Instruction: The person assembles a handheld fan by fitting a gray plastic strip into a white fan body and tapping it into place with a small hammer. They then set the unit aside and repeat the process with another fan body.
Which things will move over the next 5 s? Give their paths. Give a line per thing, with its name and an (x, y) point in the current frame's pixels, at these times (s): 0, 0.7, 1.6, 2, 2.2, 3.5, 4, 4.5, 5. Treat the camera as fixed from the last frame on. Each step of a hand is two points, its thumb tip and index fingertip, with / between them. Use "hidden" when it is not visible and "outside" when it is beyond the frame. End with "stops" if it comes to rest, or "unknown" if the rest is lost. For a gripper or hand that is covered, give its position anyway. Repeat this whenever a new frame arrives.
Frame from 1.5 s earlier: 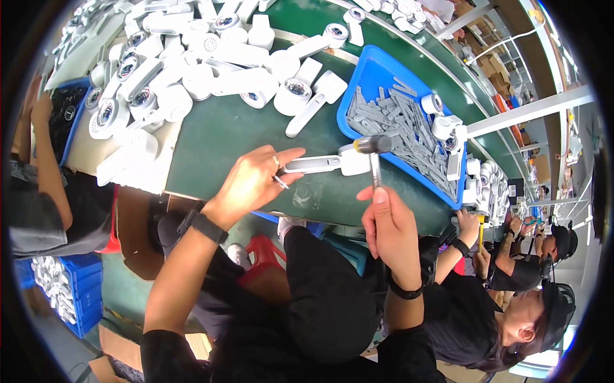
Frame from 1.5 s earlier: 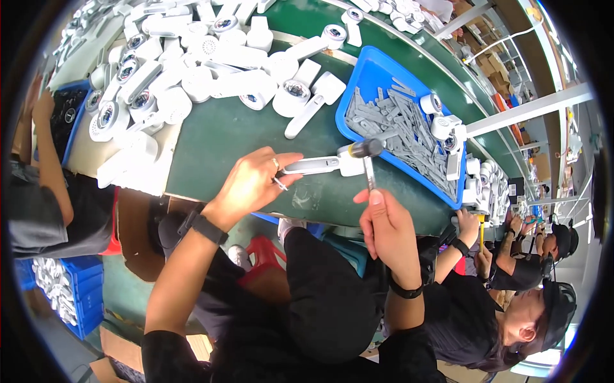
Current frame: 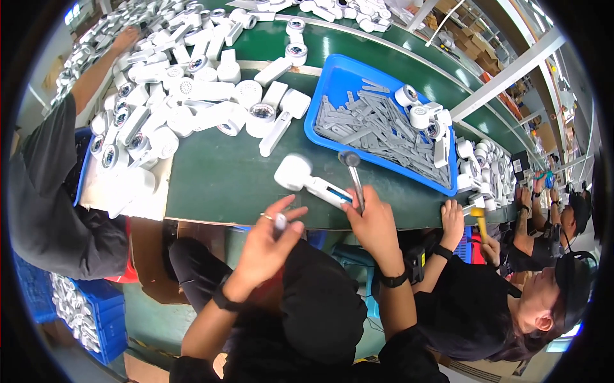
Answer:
small hammer: (358, 190) (394, 195) (356, 182) (355, 180) (355, 179) (358, 185) (361, 184) (360, 214) (365, 211)
gray plastic strip: (280, 223) (353, 188) (323, 186) (324, 188) (325, 187) (324, 186) (330, 187) (333, 185) (328, 188)
left hand: (302, 226)/(294, 200) (300, 209)/(293, 175) (304, 192)/(309, 172) (300, 194)/(303, 176) (305, 191)/(310, 172) (307, 191)/(317, 176) (316, 192)/(324, 183) stops
right hand: (346, 205)/(359, 204) (368, 200)/(364, 195) (345, 191)/(338, 185) (341, 193)/(336, 185) (340, 192)/(336, 181) (341, 184)/(330, 185) (349, 188)/(338, 187) (370, 219)/(354, 213) (369, 218)/(356, 210)

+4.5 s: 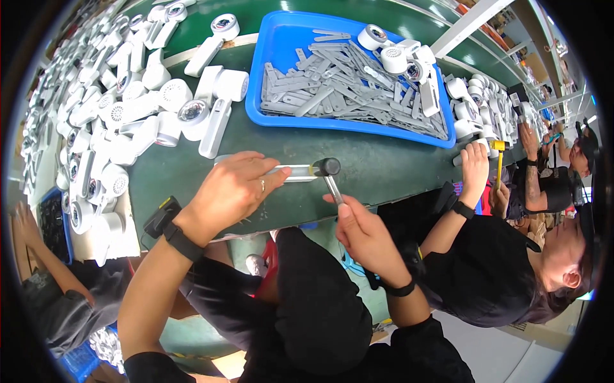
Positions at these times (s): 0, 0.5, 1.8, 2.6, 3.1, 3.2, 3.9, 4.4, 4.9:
small hammer: (338, 199) (344, 192) (280, 186) (286, 181) (343, 153) (345, 154) (341, 162) (347, 155) (379, 143)
white handheld fan body: (273, 172) (271, 177) (252, 168) (249, 173) (246, 175) (196, 137) hidden hidden hidden
gray plastic strip: (296, 172) (290, 177) (240, 180) (235, 187) (228, 189) (177, 157) hidden hidden hidden
left hand: (277, 184)/(285, 171) (274, 188)/(287, 175) (231, 206)/(229, 189) (238, 204)/(200, 165) (228, 208)/(219, 186) (168, 174)/(154, 153) (95, 59)/(88, 59) (146, 60)/(126, 36) (284, 208)/(281, 165)
right hand: (350, 205)/(332, 198) (350, 202)/(334, 191) (289, 202)/(283, 171) (300, 192)/(284, 190) (332, 159)/(326, 158) (333, 165)/(329, 162) (329, 173)/(328, 170) (336, 167)/(333, 165) (365, 149)/(361, 147)

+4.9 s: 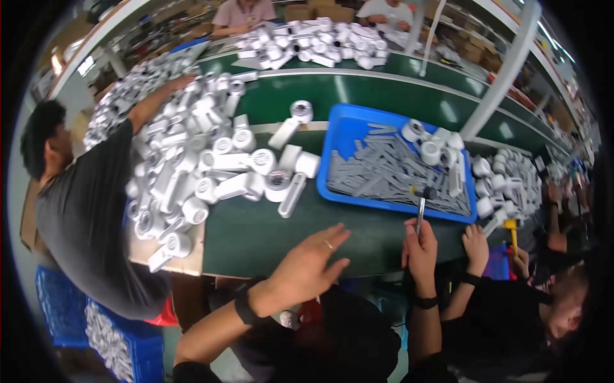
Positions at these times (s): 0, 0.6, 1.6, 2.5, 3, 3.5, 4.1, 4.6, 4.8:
small hammer: (419, 222) (418, 238) (418, 227) (421, 230) (418, 230) (412, 232) (388, 244) (369, 229) (347, 224)
white handheld fan body: (415, 131) (426, 135) (322, 242) (316, 241) (316, 241) (316, 241) (316, 241) (323, 239) (309, 239)
gray plastic strip: hidden hidden hidden hidden hidden hidden (357, 233) (338, 241) (327, 240)
gray plastic strip: hidden hidden hidden hidden hidden hidden (340, 241) (313, 245) (308, 248)
left hand: (345, 260)/(349, 229) (420, 143)/(418, 121) (311, 235)/(290, 216) (357, 163)/(358, 160) (369, 167)/(364, 162) (370, 180)/(360, 173) (357, 236)/(359, 244) (322, 253)/(320, 233) (312, 248)/(313, 233)
right hand: (408, 226)/(405, 225) (410, 240)/(409, 237) (409, 230)/(407, 228) (410, 237)/(408, 230) (408, 235)/(407, 232) (402, 239)/(398, 232) (371, 249)/(367, 245) (357, 241)/(355, 234) (347, 240)/(345, 237)

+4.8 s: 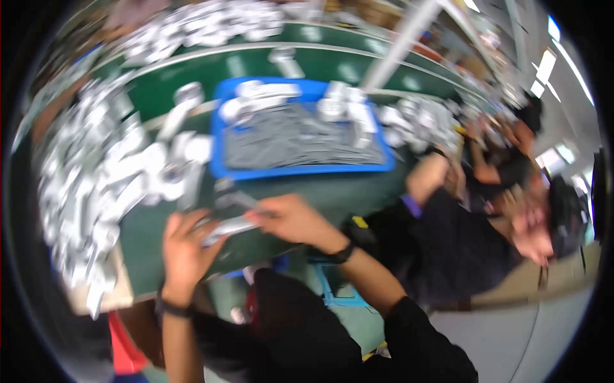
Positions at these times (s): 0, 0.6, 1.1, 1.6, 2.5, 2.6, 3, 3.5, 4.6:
small hammer: (248, 202) (243, 209) (264, 215) (263, 212) (275, 206) (276, 206) (275, 204) (309, 227) (294, 195)
white handheld fan body: (217, 230) (219, 232) (233, 233) (230, 233) (233, 230) (234, 230) (234, 227) (243, 227) (234, 213)
gray plastic strip: (232, 226) (239, 227) (243, 229) (240, 228) (245, 225) (249, 224) (249, 223) (254, 223) (224, 227)
gray plastic strip: (216, 240) (206, 253) (218, 251) (217, 255) (221, 251) (225, 252) (235, 249) (236, 247) (230, 260)
left hand: (220, 238)/(216, 223) (215, 243)/(220, 221) (228, 239)/(224, 217) (226, 241)/(223, 222) (228, 239)/(229, 219) (232, 239)/(235, 219) (240, 235)/(248, 221) (233, 236)/(249, 222) (227, 260)/(235, 255)
right hand: (253, 220)/(251, 217) (250, 220)/(266, 220) (262, 224)/(263, 221) (259, 224)/(266, 224) (265, 215)/(258, 217) (265, 215)/(258, 217) (261, 213)/(256, 217) (314, 228)/(295, 237) (299, 198)/(285, 203)

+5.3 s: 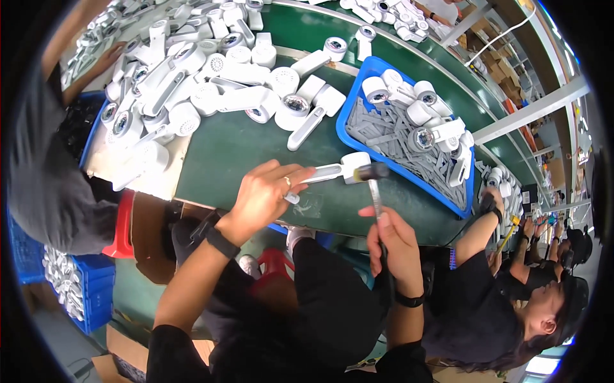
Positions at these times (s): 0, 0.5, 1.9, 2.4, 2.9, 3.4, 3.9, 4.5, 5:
small hammer: (377, 206) (355, 195) (395, 206) (395, 212) (393, 184) (390, 185) (387, 182) (386, 192) (385, 191)
gray plastic strip: (292, 197) (291, 186) (311, 216) (354, 208) (353, 183) (350, 183) (352, 184) (352, 185) (356, 189)
left hand: (302, 189)/(309, 172) (305, 184)/(303, 169) (302, 184)/(341, 180) (339, 210)/(339, 185) (333, 183)/(332, 167) (332, 184)/(334, 168) (334, 185)/(338, 169) (331, 185)/(337, 169) (342, 192)/(359, 185)
right hand: (385, 212)/(362, 212) (356, 203)/(337, 207) (362, 217)/(372, 195) (378, 215)/(370, 221) (375, 188)/(370, 181) (371, 189)/(366, 183) (369, 189)/(364, 185) (372, 186)/(359, 188) (372, 185)/(361, 187)

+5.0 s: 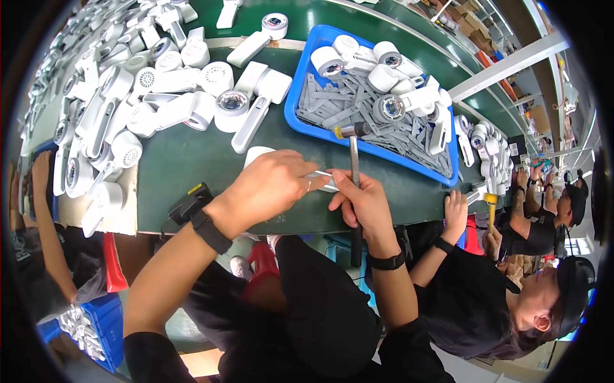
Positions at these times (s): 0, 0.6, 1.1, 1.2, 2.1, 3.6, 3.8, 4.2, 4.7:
small hammer: (355, 174) (360, 206) (356, 209) (356, 206) (309, 199) (351, 178) (350, 183) (355, 192) (349, 183)
white handheld fan body: (297, 174) (301, 172) (298, 176) (295, 181) (272, 171) (132, 31) (128, 23) hidden hidden
gray plastic strip: (321, 180) (325, 178) (321, 181) (318, 186) (258, 174) (120, 41) hidden hidden hidden
left hand: (304, 188)/(322, 176) (315, 183)/(318, 177) (306, 184)/(316, 176) (294, 183)/(308, 179) (249, 189)/(245, 169) (119, 50)/(108, 57) (122, 29)/(112, 44) (115, 31)/(110, 35) (328, 69)/(310, 31)
right hand: (338, 172)/(328, 174) (365, 219)/(363, 191) (356, 223)/(356, 194) (359, 221)/(357, 193) (315, 217)/(307, 179) (339, 186)/(336, 172) (339, 191)/(336, 177) (339, 198)/(337, 180) (336, 194)/(336, 175)

